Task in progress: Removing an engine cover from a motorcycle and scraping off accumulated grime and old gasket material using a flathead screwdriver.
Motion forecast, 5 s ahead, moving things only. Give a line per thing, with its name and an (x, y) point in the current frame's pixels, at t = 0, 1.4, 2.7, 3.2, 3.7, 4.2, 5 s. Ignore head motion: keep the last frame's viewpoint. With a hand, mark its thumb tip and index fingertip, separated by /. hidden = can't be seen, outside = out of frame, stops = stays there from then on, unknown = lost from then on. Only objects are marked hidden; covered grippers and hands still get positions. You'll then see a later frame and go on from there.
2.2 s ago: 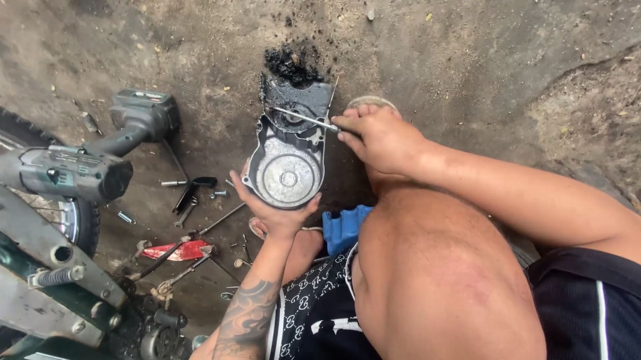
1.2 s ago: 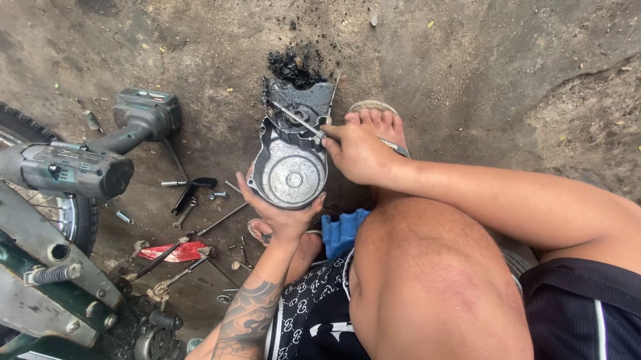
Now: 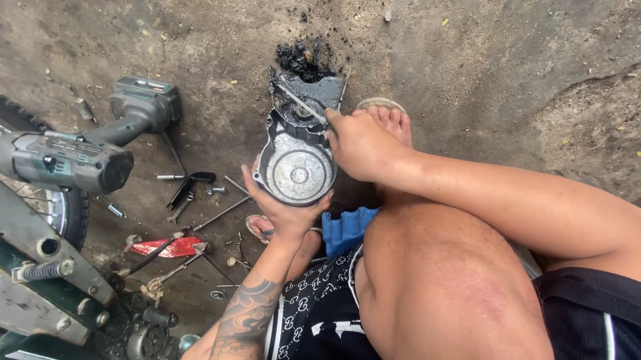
flathead screwdriver: (320, 119) (313, 101) (321, 111) (336, 106) (323, 111) (308, 108) (313, 107)
right hand: (331, 129)/(328, 115) (321, 115)/(322, 112) (335, 124)/(332, 109) (347, 119)/(346, 110) (341, 116)/(344, 113) (324, 116)/(328, 117) (337, 123)/(343, 134)

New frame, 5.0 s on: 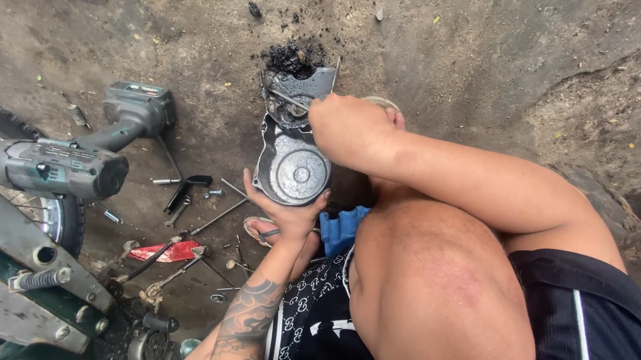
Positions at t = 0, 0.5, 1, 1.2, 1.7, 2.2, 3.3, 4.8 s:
silver metal engine cover: (294, 138) (290, 143) (295, 151) (293, 153) (293, 152) (292, 151) stops
flathead screwdriver: (306, 108) (320, 107) (323, 120) (310, 115) (309, 120) (312, 118) (302, 127) (310, 135)
left hand: (337, 191)/(253, 172) (324, 196)/(244, 174) (329, 206)/(240, 177) (331, 205)/(239, 176) (327, 207)/(238, 178) (326, 210)/(237, 177) (323, 204)/(237, 175) (324, 202)/(245, 179)
right hand: (329, 123)/(335, 134) (335, 113)/(343, 114) (339, 122)/(345, 126) (330, 121)/(334, 121) (331, 122)/(336, 130) (333, 125)/(340, 143) (320, 138)/(336, 153) (328, 150)/(314, 120)

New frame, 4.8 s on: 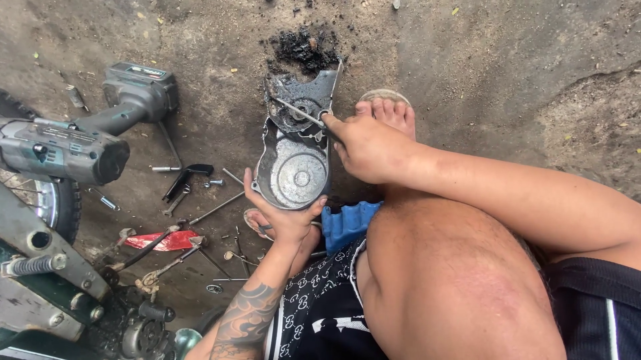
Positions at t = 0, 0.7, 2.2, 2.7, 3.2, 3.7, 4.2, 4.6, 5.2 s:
silver metal engine cover: (296, 140) (297, 140) (282, 136) (279, 134) (281, 135) (281, 135) (287, 136) stops
flathead screwdriver: (322, 125) (321, 122) (354, 92) (353, 119) (344, 101) (329, 94) (334, 129) (355, 109) (322, 93)
left hand: (332, 195)/(250, 168) (333, 198)/(250, 170) (300, 199)/(235, 164) (288, 201)/(228, 157) (300, 203)/(229, 159) (303, 203)/(233, 160) (312, 205)/(241, 168) (318, 203)/(243, 170) (316, 202)/(232, 163)
right hand: (342, 142)/(328, 110) (338, 136)/(328, 112) (389, 83)/(370, 83) (385, 128)/(366, 113) (373, 103)/(347, 99) (357, 114)/(339, 95) (357, 144)/(336, 126) (379, 129)/(360, 102) (339, 114)/(328, 94)

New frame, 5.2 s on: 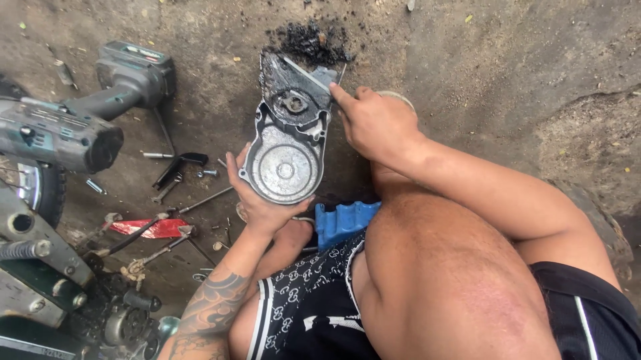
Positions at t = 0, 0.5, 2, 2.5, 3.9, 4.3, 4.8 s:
flathead screwdriver: (329, 90) (324, 88) (324, 102) (322, 92) (319, 108) (315, 109) (318, 100)
right hand: (345, 113)/(334, 91) (345, 110)/(333, 87) (345, 118)/(331, 99) (339, 114)/(330, 96) (338, 123)/(338, 118) (337, 122)/(331, 107) (344, 116)/(335, 100)

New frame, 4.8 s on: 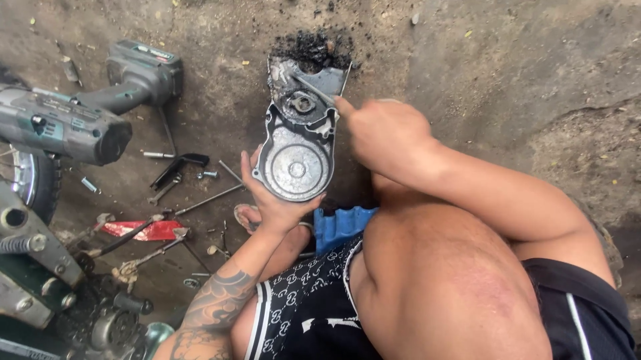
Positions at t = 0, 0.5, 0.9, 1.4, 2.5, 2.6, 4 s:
flathead screwdriver: (334, 104) (327, 95) (328, 88) (324, 88) (321, 106) (324, 95) (317, 97)
right hand: (357, 120)/(348, 105) (355, 115)/(346, 104) (347, 102)/(347, 99) (342, 101)/(340, 98) (341, 113)/(338, 109) (343, 109)/(337, 104) (326, 110)/(319, 98)

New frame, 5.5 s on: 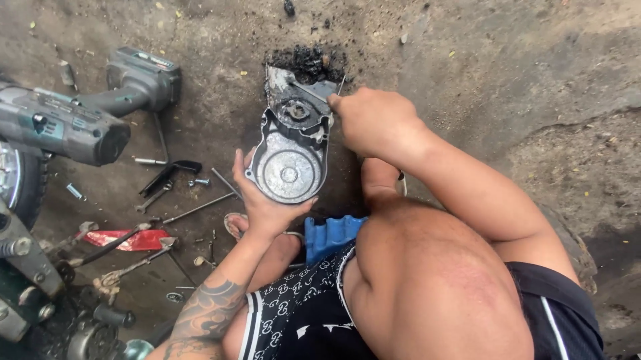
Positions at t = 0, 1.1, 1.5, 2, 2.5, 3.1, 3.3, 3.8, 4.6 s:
flathead screwdriver: (329, 102) (330, 104) (337, 107) (350, 103) (359, 110) (347, 98) (350, 100) (351, 105) (360, 72)
left hand: (318, 202)/(238, 153) (318, 202)/(240, 154) (319, 202)/(237, 155) (321, 201)/(238, 153) (320, 201)/(237, 151) (317, 200)/(238, 150) (317, 201)/(236, 153) (310, 204)/(237, 162) (303, 199)/(234, 159)
right hand: (352, 113)/(348, 112) (350, 111)/(357, 118) (360, 121)/(366, 125) (373, 123)/(371, 117) (379, 117)/(369, 113) (372, 112)/(358, 106) (374, 113)/(359, 107) (384, 109)/(357, 105) (386, 91)/(367, 72)

